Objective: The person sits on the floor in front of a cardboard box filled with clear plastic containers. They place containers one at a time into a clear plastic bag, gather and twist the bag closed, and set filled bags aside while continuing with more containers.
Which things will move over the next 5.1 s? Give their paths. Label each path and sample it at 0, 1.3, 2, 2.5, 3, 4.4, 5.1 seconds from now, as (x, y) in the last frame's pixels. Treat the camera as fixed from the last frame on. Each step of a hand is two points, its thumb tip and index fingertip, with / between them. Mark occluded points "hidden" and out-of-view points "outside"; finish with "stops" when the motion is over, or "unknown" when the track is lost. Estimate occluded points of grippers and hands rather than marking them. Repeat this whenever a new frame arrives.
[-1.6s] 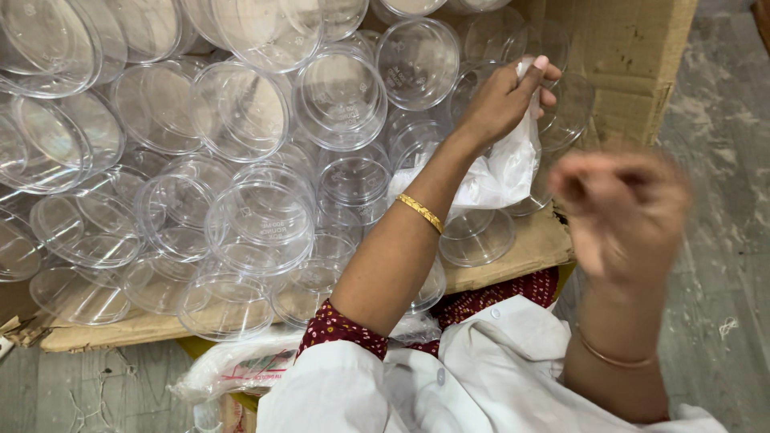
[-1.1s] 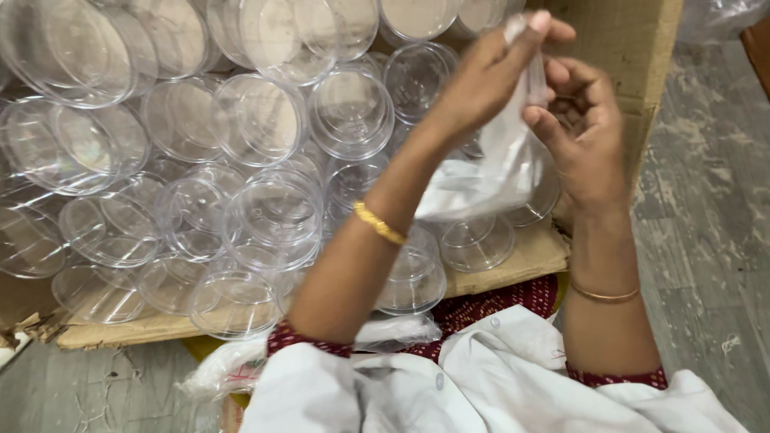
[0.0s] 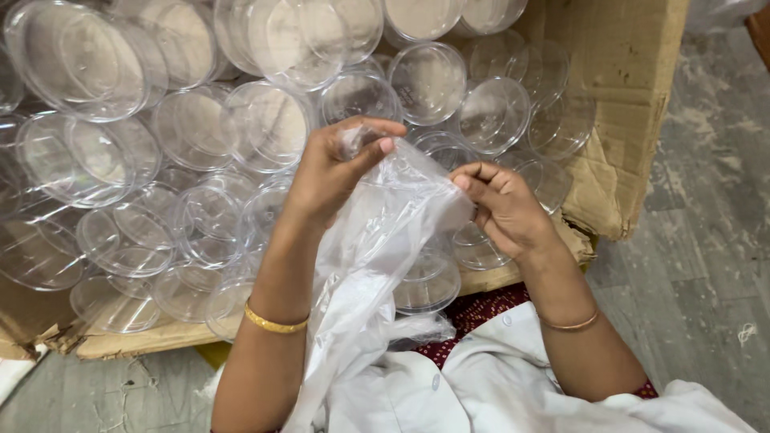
bunch of clear plastic bags: (355, 283) (375, 292) (403, 272) (461, 274) (473, 270) (441, 284) (415, 255)
clear plastic bag: (409, 210) (448, 247) (535, 276) (671, 204) hidden hidden hidden
clear plastic bag: hidden hidden hidden hidden hidden (497, 212) (459, 110)
left hand: (396, 146)/(402, 135) (414, 155)/(410, 145) (532, 160)/(529, 151) (555, 140)/(560, 139) (570, 137)/(584, 137) (515, 151)/(512, 178) (481, 100)/(478, 77)
right hand: (462, 179)/(454, 176) (493, 157)/(491, 153) (559, 228)/(523, 210) (664, 147)/(660, 158) (641, 154)/(630, 120) (579, 167)/(566, 168) (532, 144)/(528, 145)

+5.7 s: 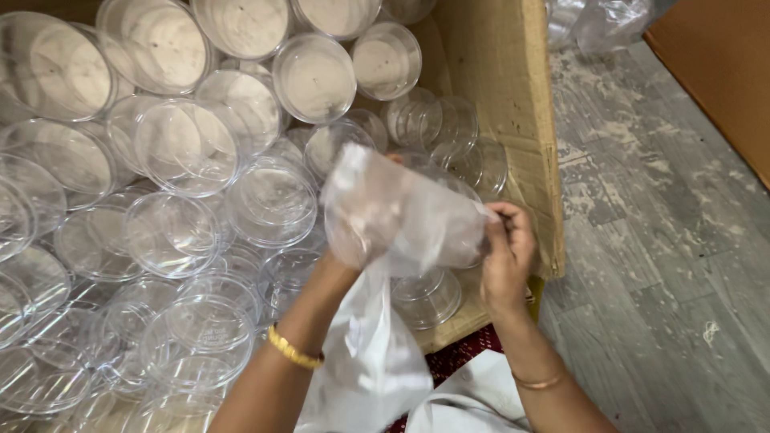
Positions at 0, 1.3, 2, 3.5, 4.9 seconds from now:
bunch of clear plastic bags: (367, 349) (406, 320) (403, 274) (385, 342) (394, 281)
clear plastic bag: (403, 216) (625, 267) hidden hidden hidden
clear plastic bag: hidden hidden hidden (379, 284) (523, 279)
left hand: (403, 211)/(389, 172) (520, 193)/(506, 172) (422, 132)/(461, 141) (422, 171)/(426, 210) (557, 149)/(554, 140)
right hand: (493, 218)/(491, 211) (630, 214)/(643, 235) (487, 218)/(478, 181) (554, 213)/(540, 228) (605, 196)/(549, 202)

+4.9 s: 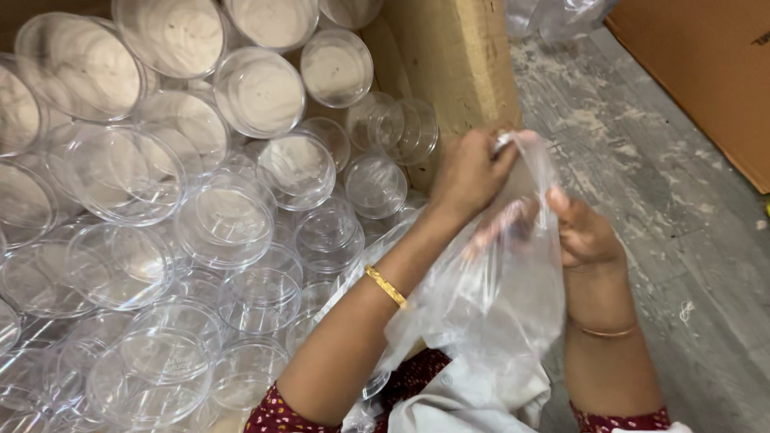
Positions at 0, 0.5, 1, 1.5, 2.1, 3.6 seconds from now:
bunch of clear plastic bags: (367, 289) (411, 263) (404, 267) (349, 331) (342, 361) (289, 363)
clear plastic bag: (493, 277) (591, 197) hidden hidden hidden hidden
clear plastic bag: hidden hidden hidden (390, 253) (385, 263) (291, 273)
left hand: (516, 145)/(514, 136) (454, 154)/(455, 140) (432, 147)/(442, 135) (399, 181)/(401, 155) (397, 195)/(390, 146) (231, 212)/(235, 213)
right hand: (564, 189)/(512, 198) (566, 151)/(565, 170) (545, 133)/(522, 139) (464, 183)/(451, 177) (449, 181)/(449, 167) (328, 173)/(312, 168)

